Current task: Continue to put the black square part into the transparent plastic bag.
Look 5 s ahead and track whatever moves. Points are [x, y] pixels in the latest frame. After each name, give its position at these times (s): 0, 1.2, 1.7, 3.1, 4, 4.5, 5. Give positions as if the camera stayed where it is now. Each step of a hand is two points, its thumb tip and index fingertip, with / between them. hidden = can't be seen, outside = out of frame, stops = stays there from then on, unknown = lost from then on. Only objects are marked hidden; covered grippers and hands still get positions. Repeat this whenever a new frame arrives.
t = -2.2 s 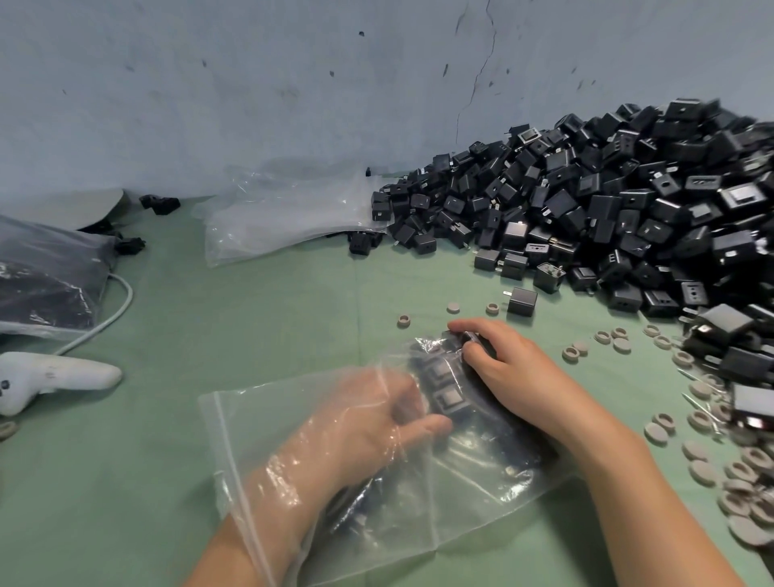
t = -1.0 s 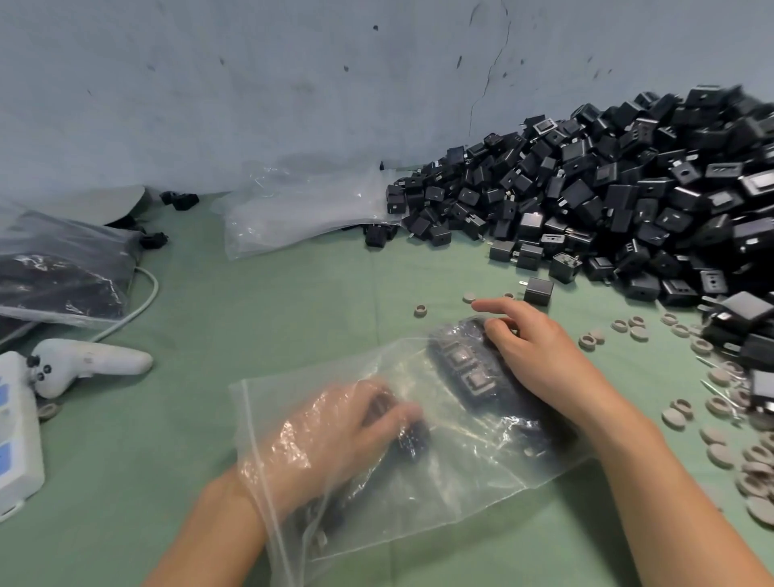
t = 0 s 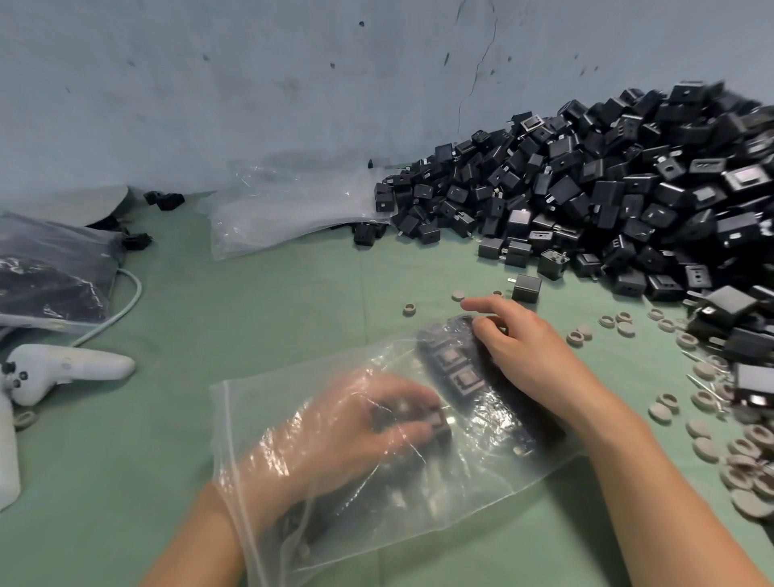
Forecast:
transparent zip bag: [387, 444] [386, 445] [385, 447] [377, 436] [365, 444] [363, 446] [361, 448]
black square charger shell: [429, 424] [482, 420] [481, 418] [487, 398] [483, 399] [481, 400] hidden
black square charger shell: [307, 520] [307, 520] [307, 520] [307, 520] [307, 520] [363, 495] [418, 469]
left hand: [433, 419]/[440, 387] [481, 444]/[468, 413] [480, 425]/[468, 413] [488, 442]/[502, 420] [325, 494]/[333, 454] unknown
right hand: [479, 315]/[459, 300] [477, 320]/[458, 307] [478, 321]/[457, 308] [521, 383]/[497, 371] [467, 395]/[445, 375] unknown

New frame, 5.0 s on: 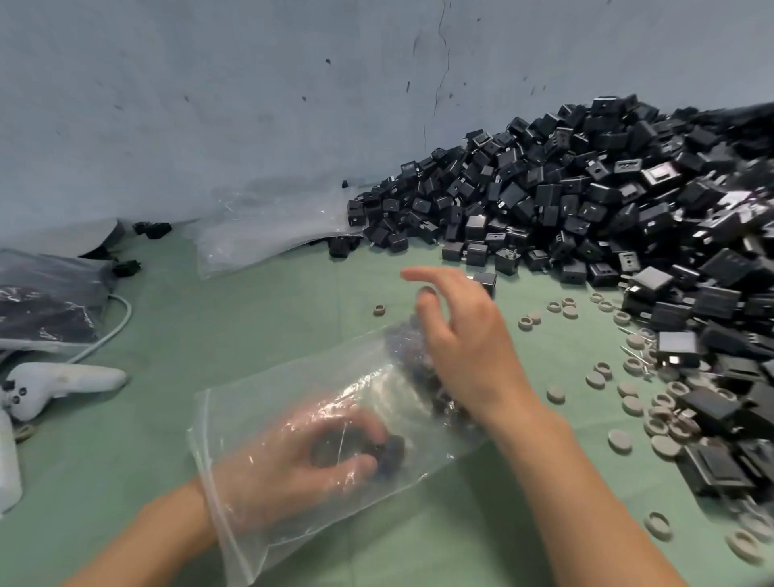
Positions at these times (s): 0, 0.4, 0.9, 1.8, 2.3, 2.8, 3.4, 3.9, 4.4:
transparent zip bag: [339, 439] [338, 441] [334, 441] [334, 442] [336, 441] [326, 424] stops
black square charger shell: [388, 445] [421, 423] [427, 439] [441, 420] [446, 422] hidden hidden hidden hidden

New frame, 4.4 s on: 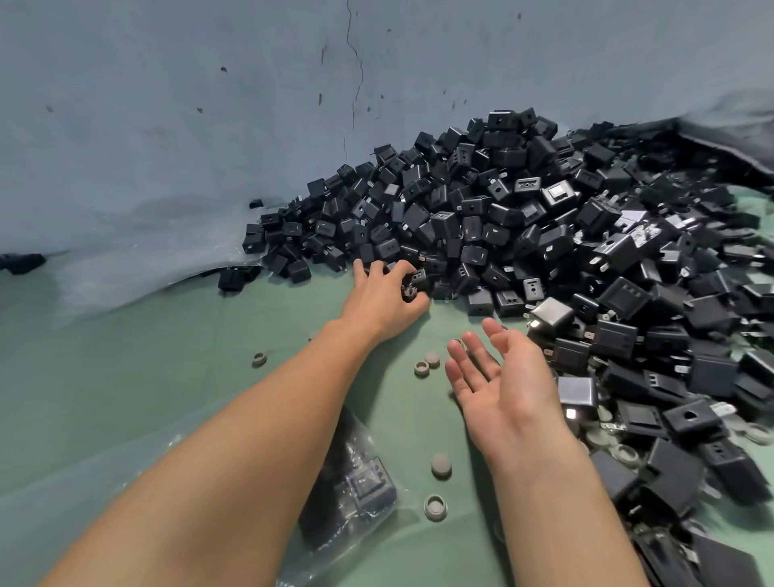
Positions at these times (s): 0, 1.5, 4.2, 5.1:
black square charger shell: hidden [394, 348] outside outside
black square charger shell: hidden hidden [174, 432] [285, 373]
black square charger shell: hidden hidden [232, 428] [319, 379]
black square charger shell: hidden hidden [163, 401] [281, 348]
black square charger shell: hidden hidden [207, 386] [317, 345]
left hand: [422, 292]/[412, 271] [414, 273]/[439, 311] outside outside
right hand: [488, 338]/[475, 317] [468, 315]/[453, 311] [213, 381]/[173, 370] [318, 335]/[299, 318]

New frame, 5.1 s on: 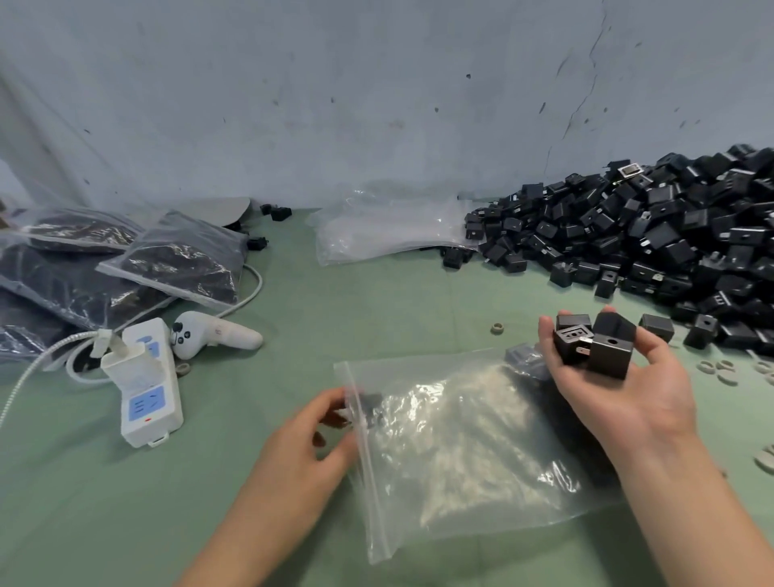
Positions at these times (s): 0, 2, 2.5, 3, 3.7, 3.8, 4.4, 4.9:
transparent zip bag: [472, 445] hidden hidden [494, 444] [494, 444] [494, 444] [494, 444] [481, 437]
black square charger shell: [572, 344] hidden [593, 363] [574, 356] [488, 364] [485, 366] [326, 428] [376, 424]
black square charger shell: [610, 356] hidden [633, 375] [616, 370] [531, 373] [530, 374] [590, 363] [600, 362]
black square charger shell: [573, 323] hidden [601, 340] [578, 332] [498, 336] [496, 339] [588, 335] [597, 332]
black square charger shell: [614, 328] hidden [637, 345] [617, 336] [531, 339] [529, 343] [622, 342] [633, 337]

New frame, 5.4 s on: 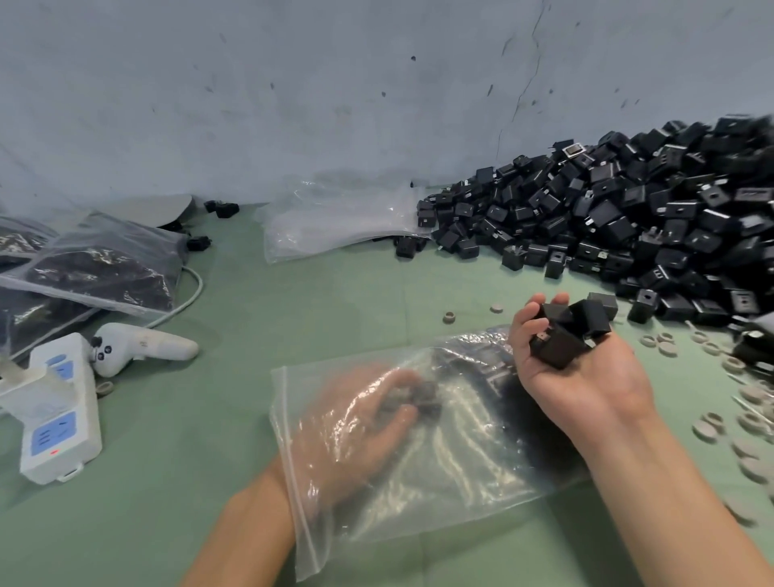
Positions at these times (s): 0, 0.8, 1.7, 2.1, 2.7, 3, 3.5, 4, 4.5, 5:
black square charger shell: [422, 401] [470, 370] hidden hidden hidden hidden [469, 367] [469, 367] [469, 367] hidden
black square charger shell: [558, 347] [561, 351] [421, 393] [243, 387] [342, 433] [406, 427] [457, 411] [483, 391] stops
black square charger shell: [555, 316] [563, 322] [427, 356] [475, 337] [536, 326] [560, 328] [578, 330] [594, 333] [574, 333] [458, 360]
black square charger shell: [590, 318] [596, 323] [456, 344] [509, 325] [569, 319] [596, 322] [616, 325] [631, 329] [614, 327] [489, 325]
left hand: [425, 403]/[438, 393] [428, 407]/[454, 380] [433, 399]/[421, 366] [251, 388]/[248, 378] [363, 449]/[362, 433] [405, 436]/[425, 424] [459, 426]/[459, 398] [494, 419]/[486, 403] [358, 374]/[364, 382] [442, 352]/[438, 340]
right hand: [566, 303]/[560, 295] [570, 311]/[569, 302] [432, 331]/[428, 333] [486, 312]/[479, 309] [544, 308]/[540, 300] [577, 306]/[565, 299] [586, 308]/[587, 305] [602, 312]/[605, 308] [587, 313]/[586, 310] [458, 309]/[454, 318]

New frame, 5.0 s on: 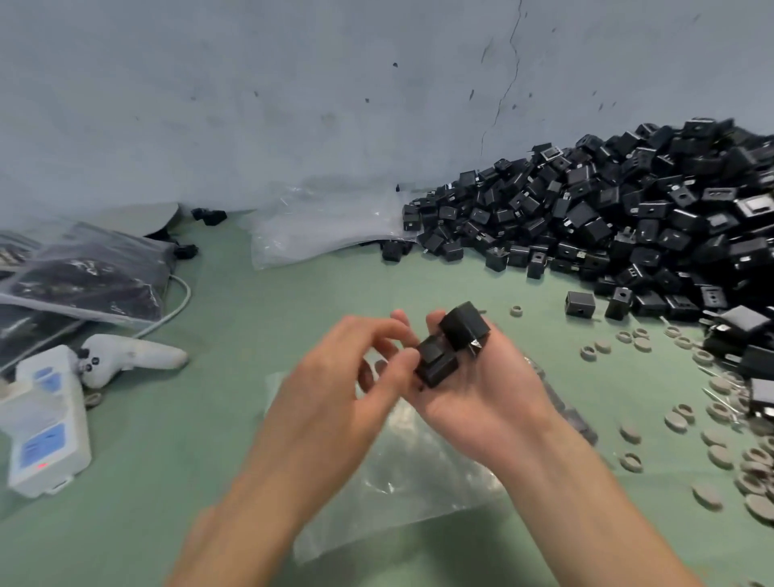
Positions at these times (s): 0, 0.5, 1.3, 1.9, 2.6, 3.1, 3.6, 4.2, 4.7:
transparent zip bag: [417, 454] [417, 454] [405, 434] [411, 436] [419, 434] [423, 437] [420, 435] [406, 455] [406, 455]
black square charger shell: [434, 361] [225, 387] [348, 444] [431, 442] [479, 416] [481, 416] [481, 416] hidden hidden
black square charger shell: [464, 327] [482, 311] [557, 301] [558, 307] [583, 312] [594, 314] [575, 308] [389, 325] [333, 361]
left hand: [417, 354]/[414, 342] [253, 361]/[234, 376] [340, 442]/[361, 425] [429, 457]/[435, 407] [466, 439]/[458, 426] [435, 401]/[445, 406] [423, 387]/[432, 389] [330, 347]/[335, 315] [354, 386]/[343, 324]
right hand: [435, 312]/[431, 320] [472, 295]/[461, 307] [540, 291]/[532, 294] [538, 298]/[531, 296] [565, 306]/[556, 300] [575, 307]/[566, 301] [560, 300]/[552, 300] [393, 313]/[382, 310] [346, 332]/[340, 341]

